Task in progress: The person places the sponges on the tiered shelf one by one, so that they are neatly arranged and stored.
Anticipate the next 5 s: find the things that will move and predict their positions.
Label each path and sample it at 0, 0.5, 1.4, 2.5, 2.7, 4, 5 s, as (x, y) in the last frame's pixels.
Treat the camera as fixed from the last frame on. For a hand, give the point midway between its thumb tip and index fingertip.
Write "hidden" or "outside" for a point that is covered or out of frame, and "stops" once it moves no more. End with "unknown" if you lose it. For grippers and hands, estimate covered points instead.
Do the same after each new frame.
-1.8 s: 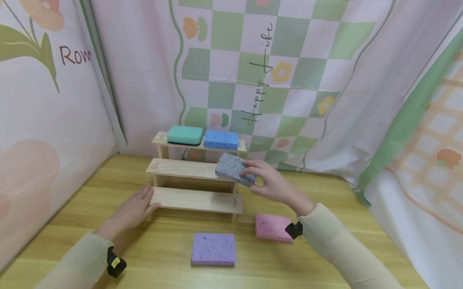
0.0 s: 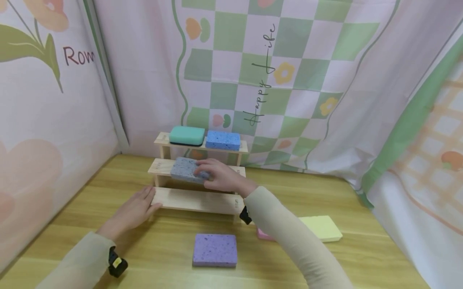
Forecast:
gray speckled sponge: (190, 170) (186, 167) (182, 165) stops
right hand: (210, 178) (205, 174) (200, 171) (199, 171) (200, 171) (221, 174) (246, 181)

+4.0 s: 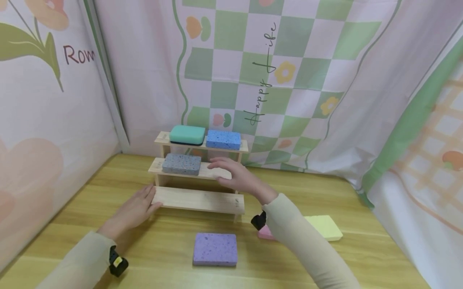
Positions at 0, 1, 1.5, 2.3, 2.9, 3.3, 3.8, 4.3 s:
pink sponge: (267, 232) (267, 232) (267, 232) (267, 232) (267, 232) (277, 228) stops
right hand: (222, 173) (247, 181) (262, 187) (279, 206) (283, 218) (286, 224) (287, 230) (288, 231)

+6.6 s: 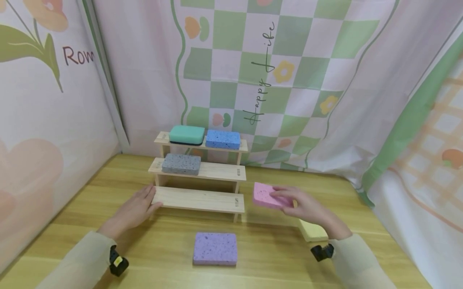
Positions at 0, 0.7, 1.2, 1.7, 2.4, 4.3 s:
pink sponge: (273, 197) (257, 180) (244, 171) (232, 170) (223, 168) (220, 168)
right hand: (286, 202) (270, 185) (257, 177) (244, 176) (234, 173) (234, 171)

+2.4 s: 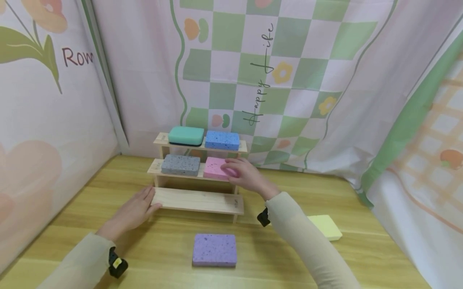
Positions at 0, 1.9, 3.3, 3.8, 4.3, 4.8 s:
right hand: (234, 173) (233, 172) (265, 181) (277, 187) (295, 194) (314, 202)

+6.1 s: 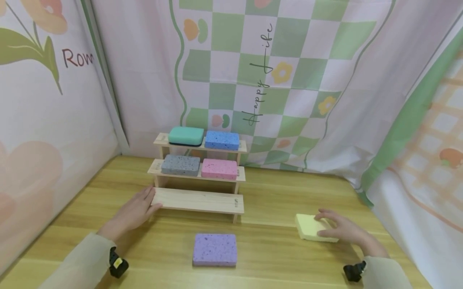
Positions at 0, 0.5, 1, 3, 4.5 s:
yellow sponge: (317, 227) (314, 227) (312, 225) (275, 204) (220, 204)
right hand: (326, 226) (325, 227) (322, 225) (288, 207) (235, 207)

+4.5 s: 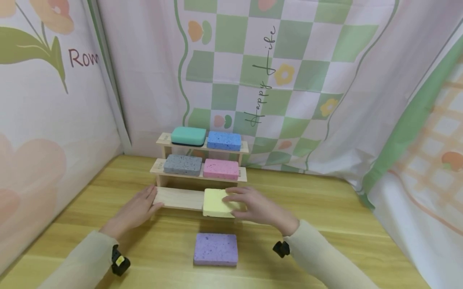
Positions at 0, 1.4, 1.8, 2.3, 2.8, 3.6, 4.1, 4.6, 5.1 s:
yellow sponge: (222, 203) (183, 197) (180, 196) (178, 196) stops
right hand: (237, 207) (197, 201) (194, 199) (191, 199) (188, 198) (189, 198) (196, 197) (209, 203) (222, 214)

